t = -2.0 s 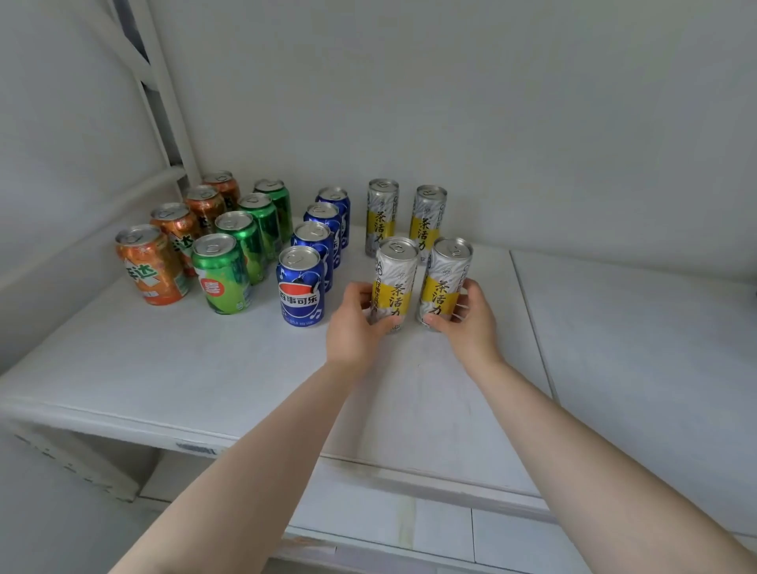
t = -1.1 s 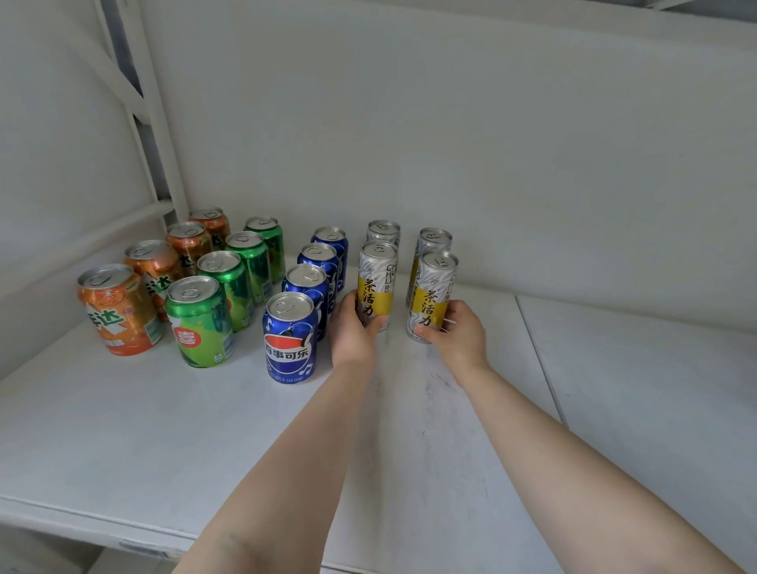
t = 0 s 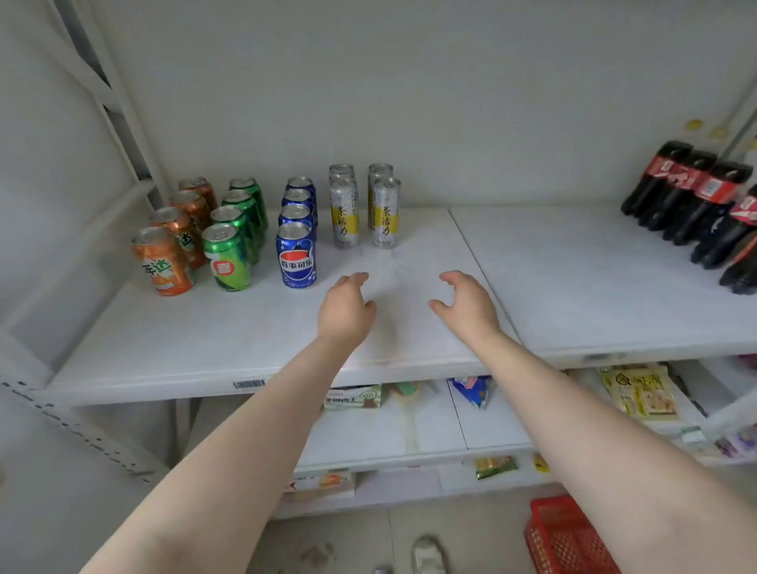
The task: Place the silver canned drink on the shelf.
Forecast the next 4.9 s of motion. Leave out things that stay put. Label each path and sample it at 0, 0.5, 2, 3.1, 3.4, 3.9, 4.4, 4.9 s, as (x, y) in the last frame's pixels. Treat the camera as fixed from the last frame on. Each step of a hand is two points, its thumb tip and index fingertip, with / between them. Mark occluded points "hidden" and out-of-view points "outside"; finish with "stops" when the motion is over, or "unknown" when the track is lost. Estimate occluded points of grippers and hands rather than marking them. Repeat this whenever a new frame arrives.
slim silver can with yellow band: hidden hidden (683, 552) (549, 554) (551, 558) (549, 555) (559, 568) outside
left hand: (368, 301)/(362, 272) outside/(534, 547) outside outside/(547, 565) outside/(545, 567) (565, 573)/(544, 567) outside/(550, 573) outside
right hand: (431, 300)/(442, 278) outside outside outside outside outside outside (690, 573)/(679, 570)

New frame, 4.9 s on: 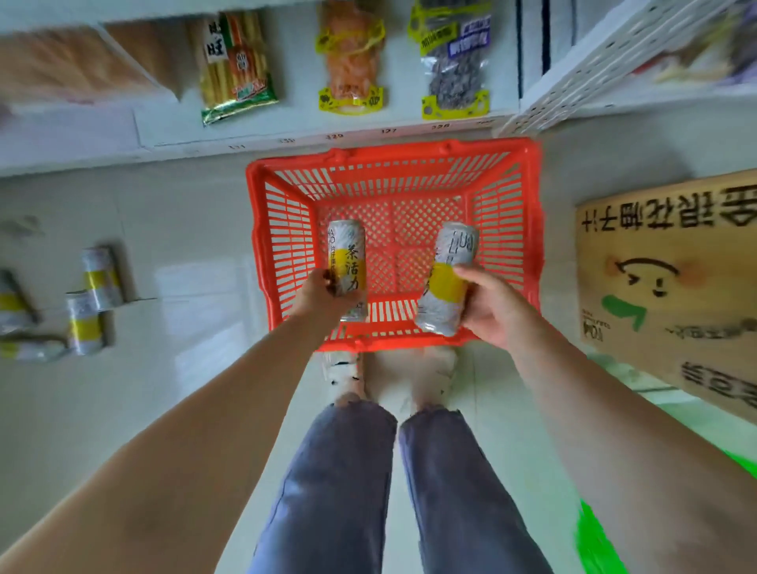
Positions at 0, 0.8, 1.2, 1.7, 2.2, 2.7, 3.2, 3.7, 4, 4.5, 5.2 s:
left hand: (366, 293)/(340, 279) outside unknown

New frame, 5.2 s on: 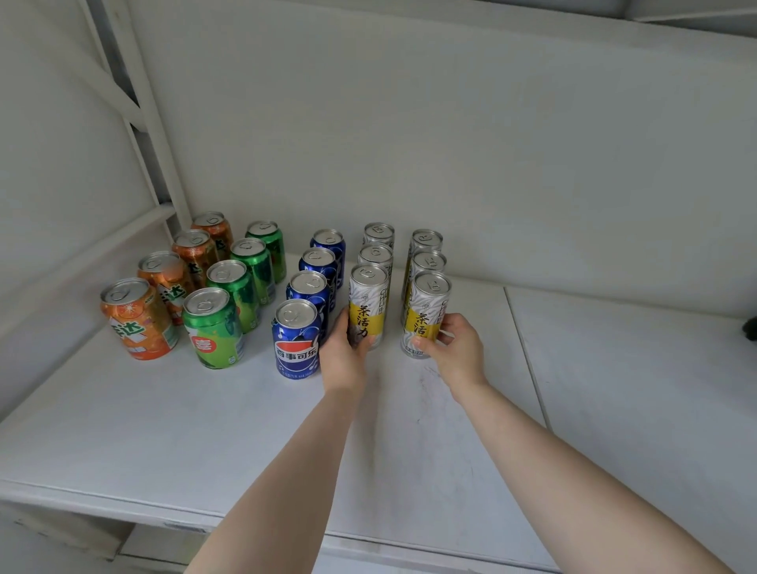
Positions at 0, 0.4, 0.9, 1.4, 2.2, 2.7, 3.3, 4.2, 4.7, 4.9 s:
slim silver can with yellow band: (367, 307) (367, 305) (367, 304) (368, 303) (369, 287) stops
slim silver can with yellow band: (425, 315) (425, 314) (424, 314) (423, 312) (423, 292) stops
left hand: (368, 338)/(347, 304) (368, 337)/(344, 301) (370, 337)/(346, 300) (375, 343)/(341, 313) outside outside outside outside outside outside
right hand: (413, 342)/(430, 323) (413, 342)/(429, 323) (410, 342)/(421, 310) (409, 343)/(438, 313) outside outside outside outside outside outside

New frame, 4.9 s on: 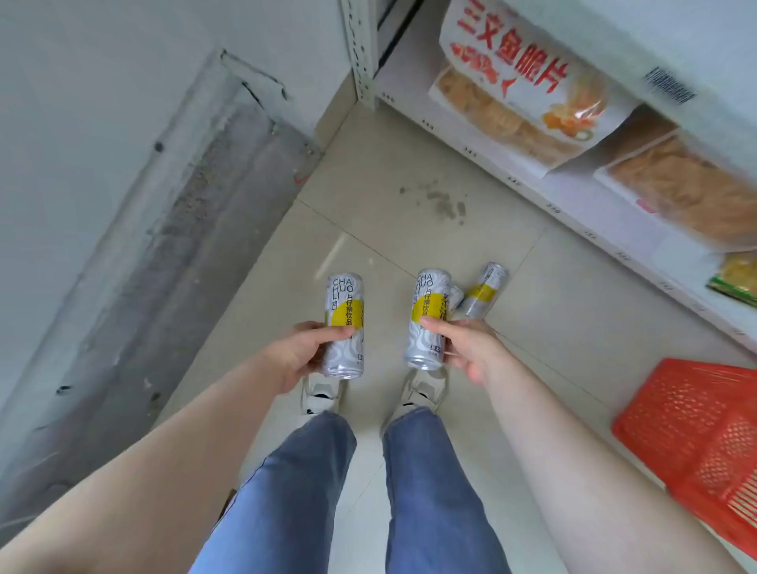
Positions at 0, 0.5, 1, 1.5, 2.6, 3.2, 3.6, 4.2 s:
slim silver can with yellow band: (344, 325) outside hidden hidden hidden hidden hidden hidden
slim silver can with yellow band: (428, 320) outside hidden hidden hidden hidden hidden hidden
right hand: (417, 325)/(422, 323) outside unknown

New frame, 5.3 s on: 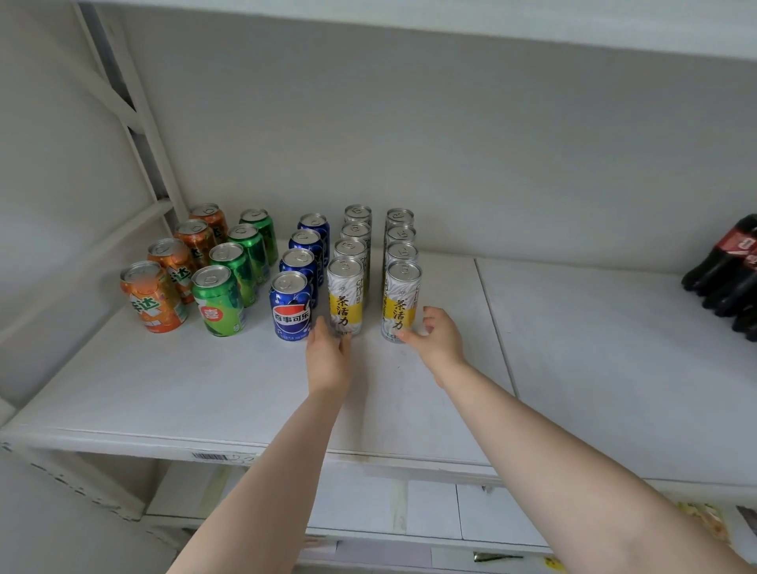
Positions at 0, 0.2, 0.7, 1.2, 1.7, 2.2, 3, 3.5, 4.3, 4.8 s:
left hand: (343, 337)/(327, 319) (337, 350)/(320, 331) (260, 527)/(263, 483) outside outside outside outside outside outside outside
right hand: (395, 332)/(425, 310) (405, 345)/(429, 326) (375, 526)/(396, 483) outside outside outside outside outside outside outside

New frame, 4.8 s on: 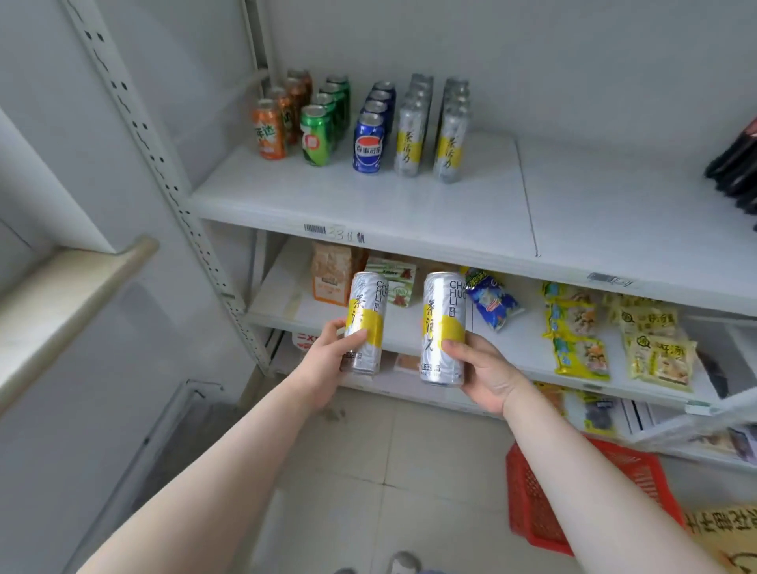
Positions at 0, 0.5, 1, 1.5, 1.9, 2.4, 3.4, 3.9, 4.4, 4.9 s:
slim silver can with yellow band: (364, 323) (383, 237) (385, 166) (404, 165) (405, 160) (405, 155) stops
slim silver can with yellow band: (444, 328) (467, 257) (453, 176) (456, 172) (454, 172) (452, 165) stops
left hand: (365, 337)/(361, 326) (397, 251)/(388, 248) (392, 179)/(385, 163) (411, 183)/(400, 160) (413, 183)/(397, 158) (410, 173)/(399, 151) stops
right hand: (441, 353)/(421, 332) (469, 260)/(443, 263) (439, 184)/(446, 171) (448, 191)/(456, 165) (440, 186)/(462, 170) (440, 183)/(457, 164) stops

